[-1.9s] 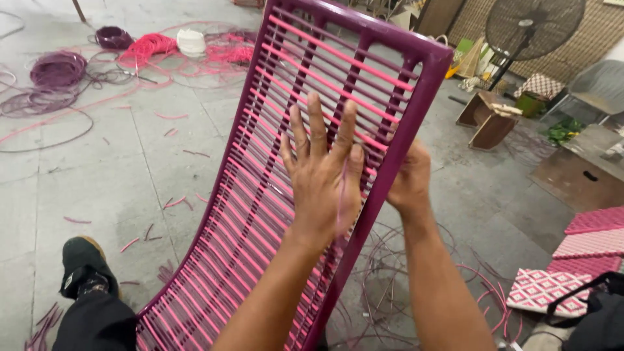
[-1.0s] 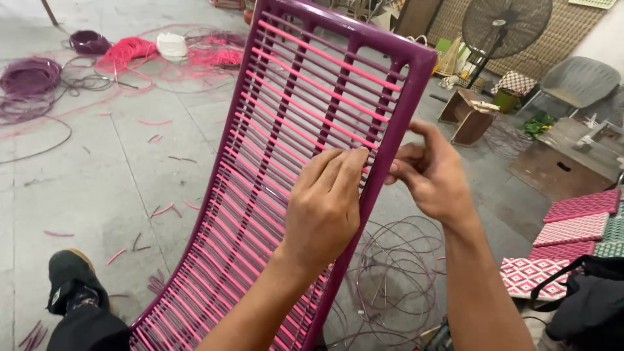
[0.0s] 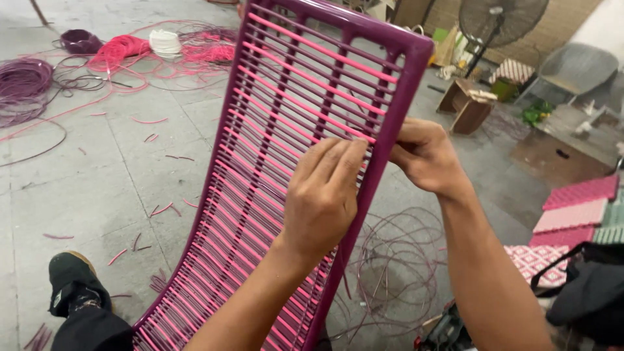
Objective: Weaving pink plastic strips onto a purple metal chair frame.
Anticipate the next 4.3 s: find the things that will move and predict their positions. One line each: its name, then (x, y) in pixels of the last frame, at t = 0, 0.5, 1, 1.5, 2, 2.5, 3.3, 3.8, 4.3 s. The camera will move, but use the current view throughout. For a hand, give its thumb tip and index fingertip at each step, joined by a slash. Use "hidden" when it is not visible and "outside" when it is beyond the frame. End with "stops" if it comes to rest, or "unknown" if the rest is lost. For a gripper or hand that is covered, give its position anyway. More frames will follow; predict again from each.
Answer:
purple plastic strip: (369, 151) (378, 148) (306, 121) (302, 111) (186, 212) (337, 153) (354, 143) (419, 174) (282, 219)
purple chair frame with pink weave: (281, 185) (288, 188) (282, 199) (284, 202) (282, 195) (288, 189) (286, 191) (291, 184) (289, 178)
left hand: (354, 166)/(362, 139) (360, 164)/(372, 142) (251, 151)/(271, 142) (149, 222)/(147, 221) (1, 162)/(12, 148) (325, 159)/(329, 158) (337, 144)/(343, 131) (350, 147)/(356, 144) (363, 146)/(364, 136)
right hand: (378, 150)/(369, 137) (387, 155)/(394, 112) (391, 179)/(395, 149) (377, 174)/(371, 158) (363, 149)/(356, 141) (364, 154)/(357, 140) (364, 148)/(364, 117) (444, 197)/(438, 201) (381, 148)/(376, 131)

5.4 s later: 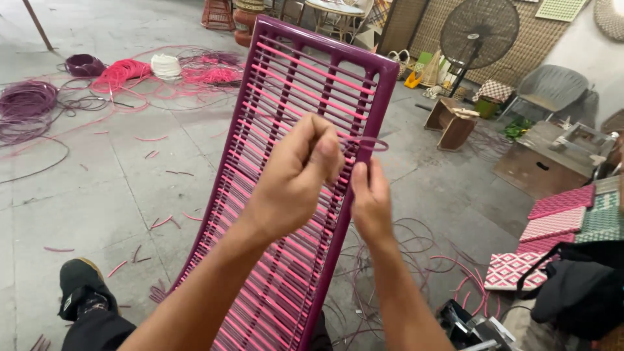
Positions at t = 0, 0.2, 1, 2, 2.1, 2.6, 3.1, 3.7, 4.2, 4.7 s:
purple plastic strip: (366, 142) (173, 72) (186, 148) (336, 142) (219, 179) (375, 158) (380, 150) (373, 145) (362, 149) (276, 144)
purple chair frame with pink weave: (283, 195) (275, 200) (274, 195) (288, 197) (291, 196) (302, 187) (314, 190) (299, 186) (278, 194) (274, 200)
left hand: (329, 130)/(330, 146) (335, 150)/(334, 167) (2, 143)/(9, 147) (320, 137)/(314, 146) (321, 147)/(319, 147) (328, 137)/(337, 130) (352, 154)/(360, 142) (356, 147)/(365, 135) (338, 152)/(338, 165) (65, 141)/(95, 159)
right hand: (359, 163)/(350, 157) (354, 158)/(349, 158) (352, 151)/(347, 140) (359, 154)/(351, 138) (360, 154)/(355, 125) (377, 162)/(377, 162) (376, 161)/(377, 135) (371, 148)/(376, 114) (361, 163)/(354, 149) (384, 143)/(363, 134)

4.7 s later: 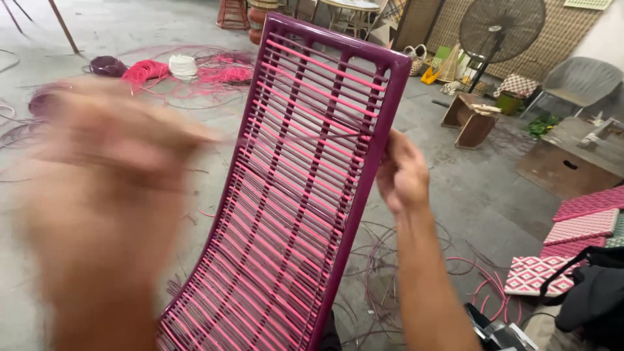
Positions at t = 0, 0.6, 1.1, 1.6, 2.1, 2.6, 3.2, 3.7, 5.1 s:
purple plastic strip: (293, 138) (338, 150) (203, 146) (237, 157) (397, 152) (368, 135) (375, 146) hidden (339, 129)
purple chair frame with pink weave: (291, 193) (289, 190) (286, 187) (292, 184) (290, 188) (285, 190) (290, 194) (283, 181) (298, 182)
left hand: (119, 131)/(140, 146) (311, 149)/(316, 150) (321, 125)/(312, 135) (335, 122)/(330, 127) (352, 145)/(355, 138) (344, 147)/(354, 128) (359, 146)/(354, 148) (260, 109)/(279, 130) (325, 108)/(318, 115)
right hand: (399, 139)/(377, 130) (363, 142)/(359, 134) (362, 142)/(357, 134) (359, 140)/(363, 108) (419, 163)/(411, 167) (365, 138)/(363, 122) (369, 152)/(367, 134) (377, 134)/(370, 122) (365, 128)/(360, 116)

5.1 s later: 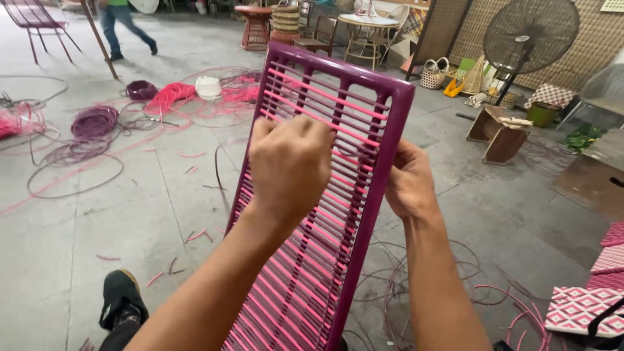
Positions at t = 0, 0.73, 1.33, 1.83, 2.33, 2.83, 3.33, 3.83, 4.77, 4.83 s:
purple plastic strip: (346, 154) (196, 171) (401, 168) (391, 154) (378, 183) (433, 51) (333, 173) (331, 225) (351, 152) (344, 151)
purple chair frame with pink weave: (302, 210) (305, 211) (297, 207) (290, 208) (287, 216) (288, 211) (284, 221) (280, 241) (291, 201) (294, 201)
left hand: (328, 134)/(321, 142) (337, 143)/(329, 152) (346, 156)/(357, 150) (352, 163)/(361, 147) (352, 170)/(363, 155) (358, 144)/(360, 141) (331, 183)/(320, 186) (293, 234)/(287, 286) (335, 158)/(335, 163) (330, 154)/(329, 162)
right hand: (375, 152)/(370, 139) (373, 157)/(368, 142) (414, 179)/(410, 174) (392, 160)/(389, 148) (375, 150)/(386, 118) (378, 154)/(393, 118) (361, 165)/(377, 150) (349, 159)/(365, 145) (371, 149)/(365, 146) (372, 149)/(366, 147)

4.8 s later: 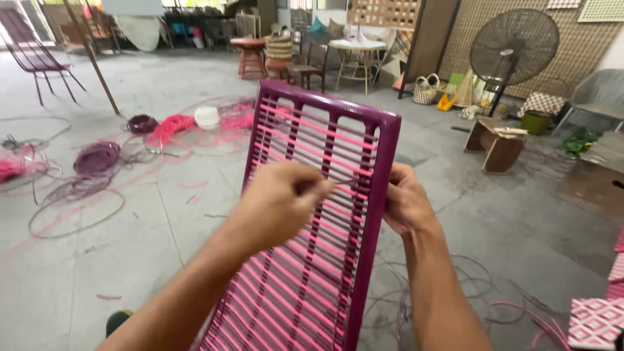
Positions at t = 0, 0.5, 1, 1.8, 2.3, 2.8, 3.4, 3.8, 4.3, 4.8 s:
purple plastic strip: (343, 181) (353, 165) (393, 185) (374, 152) (376, 147) (355, 154) (339, 159) (331, 161) (347, 169) (238, 202)
purple chair frame with pink weave: (297, 234) (309, 233) (309, 232) (302, 232) (302, 232) (295, 234) (290, 258) (287, 244) (300, 231) (317, 230)
left hand: (329, 187)/(329, 195) (331, 185)/(336, 177) (358, 172)/(354, 173) (360, 180)/(367, 167) (353, 181)/(368, 165) (333, 138)/(339, 151) (293, 192)/(303, 202) (124, 117)/(133, 124) (337, 178)/(334, 180) (349, 174)/(353, 172)
right hand: (372, 176)/(365, 174) (370, 176)/(367, 152) (403, 183)/(397, 188) (378, 172)/(377, 154) (377, 169)/(371, 158) (410, 154)/(408, 143) (401, 177)/(380, 166) (363, 160)/(357, 156) (369, 164)/(360, 158) (369, 163)/(374, 129)

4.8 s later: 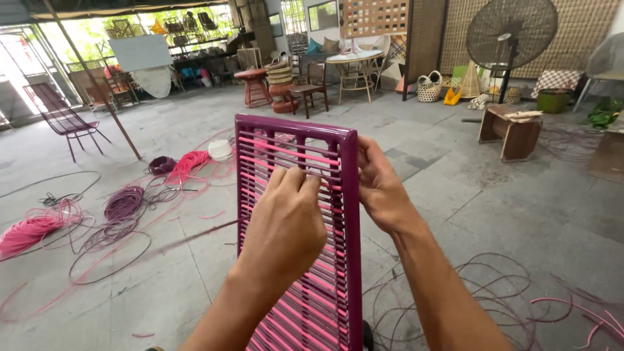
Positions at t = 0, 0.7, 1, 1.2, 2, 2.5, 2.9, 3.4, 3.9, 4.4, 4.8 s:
purple plastic strip: (205, 232) (382, 195) (358, 183) (354, 182) (341, 169) (327, 179) (264, 200) (268, 203) (298, 252) (287, 260) (314, 188)
purple chair frame with pink weave: (294, 249) (279, 258) (271, 259) (277, 256) (276, 257) (275, 274) (280, 294) (265, 297) (272, 285) (278, 276) (281, 277)
left hand: (310, 191)/(314, 189) (320, 192)/(320, 188) (315, 197)/(316, 193) (315, 196)/(318, 187) (317, 186)/(326, 176) (296, 197)/(295, 207) (141, 185)/(145, 207) (152, 201)/(154, 202) (277, 200)/(285, 211) (303, 189)/(315, 217) (265, 163)/(260, 171)
right hand: (339, 175)/(341, 140) (414, 207)/(406, 218) (372, 186)/(366, 176) (355, 183)/(345, 165) (345, 165)/(353, 135) (341, 193)/(360, 165) (362, 176)/(350, 173) (339, 191)/(334, 184) (345, 187)/(338, 180) stops

